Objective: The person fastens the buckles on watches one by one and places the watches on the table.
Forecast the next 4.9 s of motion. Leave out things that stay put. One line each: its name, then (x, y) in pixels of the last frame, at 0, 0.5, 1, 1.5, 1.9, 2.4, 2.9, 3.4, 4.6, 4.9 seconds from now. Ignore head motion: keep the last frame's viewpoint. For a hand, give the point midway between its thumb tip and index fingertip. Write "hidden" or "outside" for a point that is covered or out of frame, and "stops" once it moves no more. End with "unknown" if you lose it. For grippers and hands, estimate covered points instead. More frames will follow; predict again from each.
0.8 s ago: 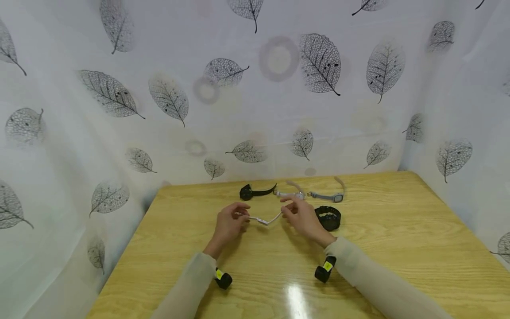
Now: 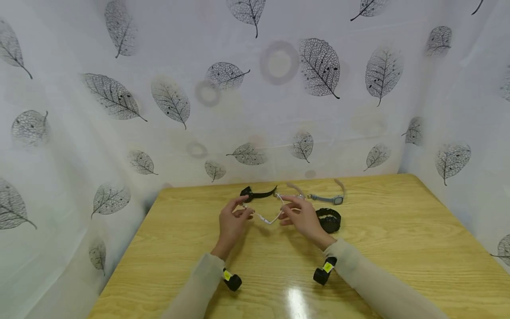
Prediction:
white watch with rectangular face: (265, 221) (265, 222) (267, 222) (269, 226) (269, 227) stops
left hand: (250, 203) (251, 202) (255, 202) (261, 205) (264, 206) (264, 205) (266, 208) (268, 211) (271, 212) (269, 208)
right hand: (280, 202) (280, 202) (280, 201) (279, 202) (278, 204) (277, 205) (275, 209) stops

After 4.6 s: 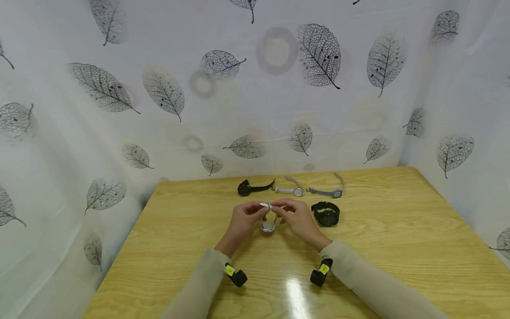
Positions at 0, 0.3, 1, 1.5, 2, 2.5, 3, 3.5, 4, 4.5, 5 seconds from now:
right hand: (271, 207) (270, 206) (270, 209) (269, 209) (270, 211) (269, 212) (271, 208) (263, 198) (260, 200) (271, 197) (277, 198)

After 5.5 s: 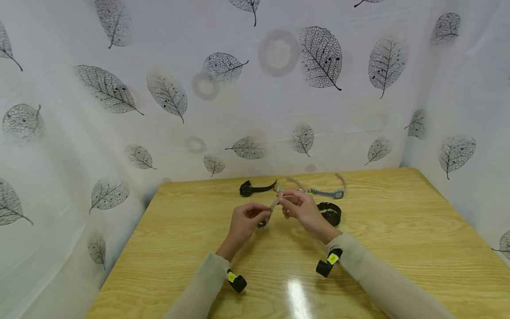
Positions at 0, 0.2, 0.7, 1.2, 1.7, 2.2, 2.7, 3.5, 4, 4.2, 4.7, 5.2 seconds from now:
left hand: (270, 211) (270, 211) (270, 212) (269, 211) (267, 209) (263, 210) stops
right hand: (279, 197) (279, 198) (276, 200) (274, 202) (274, 198) (272, 202) (272, 209) (272, 205) (270, 209) stops

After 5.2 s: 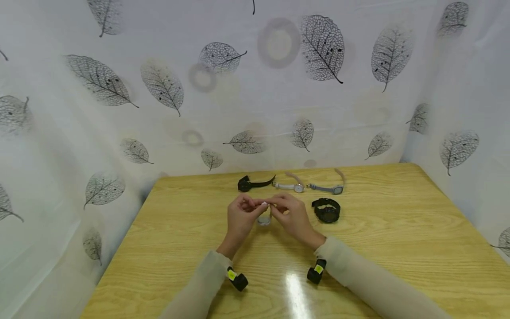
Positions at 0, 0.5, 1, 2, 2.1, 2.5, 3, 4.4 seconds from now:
left hand: (260, 206) (258, 205) (256, 201) (256, 195) (256, 196) (259, 205) (256, 208) (254, 210)

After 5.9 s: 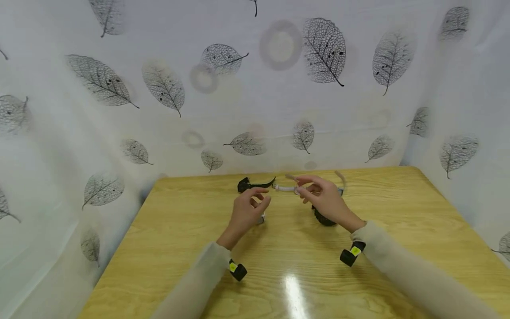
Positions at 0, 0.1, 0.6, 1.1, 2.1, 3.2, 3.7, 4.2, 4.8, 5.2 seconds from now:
left hand: (271, 195) (274, 194) (307, 179) (322, 181) (328, 188) (326, 189) (325, 176) (321, 167) stops
right hand: (297, 185) (303, 183) (329, 171) (339, 168) (343, 178) (342, 181) (342, 171) (341, 167) stops

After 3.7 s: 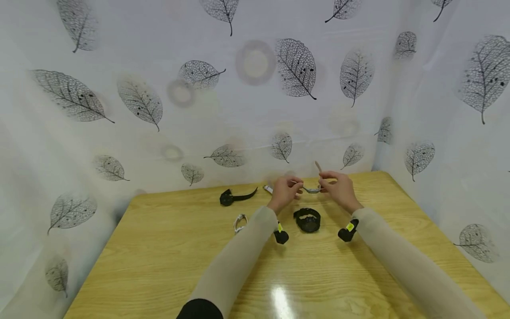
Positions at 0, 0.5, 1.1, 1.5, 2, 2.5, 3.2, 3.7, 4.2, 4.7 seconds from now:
gray-blue strap watch: (314, 191) (313, 190) (314, 192) (309, 194) (307, 193) (306, 194) (303, 196) stops
left hand: (304, 184) (299, 175) (297, 176) (297, 175) (296, 175) (296, 174) (297, 177) (298, 183) stops
right hand: (319, 177) (318, 174) (322, 169) (320, 172) (320, 175) (319, 176) (312, 178) (309, 182) stops

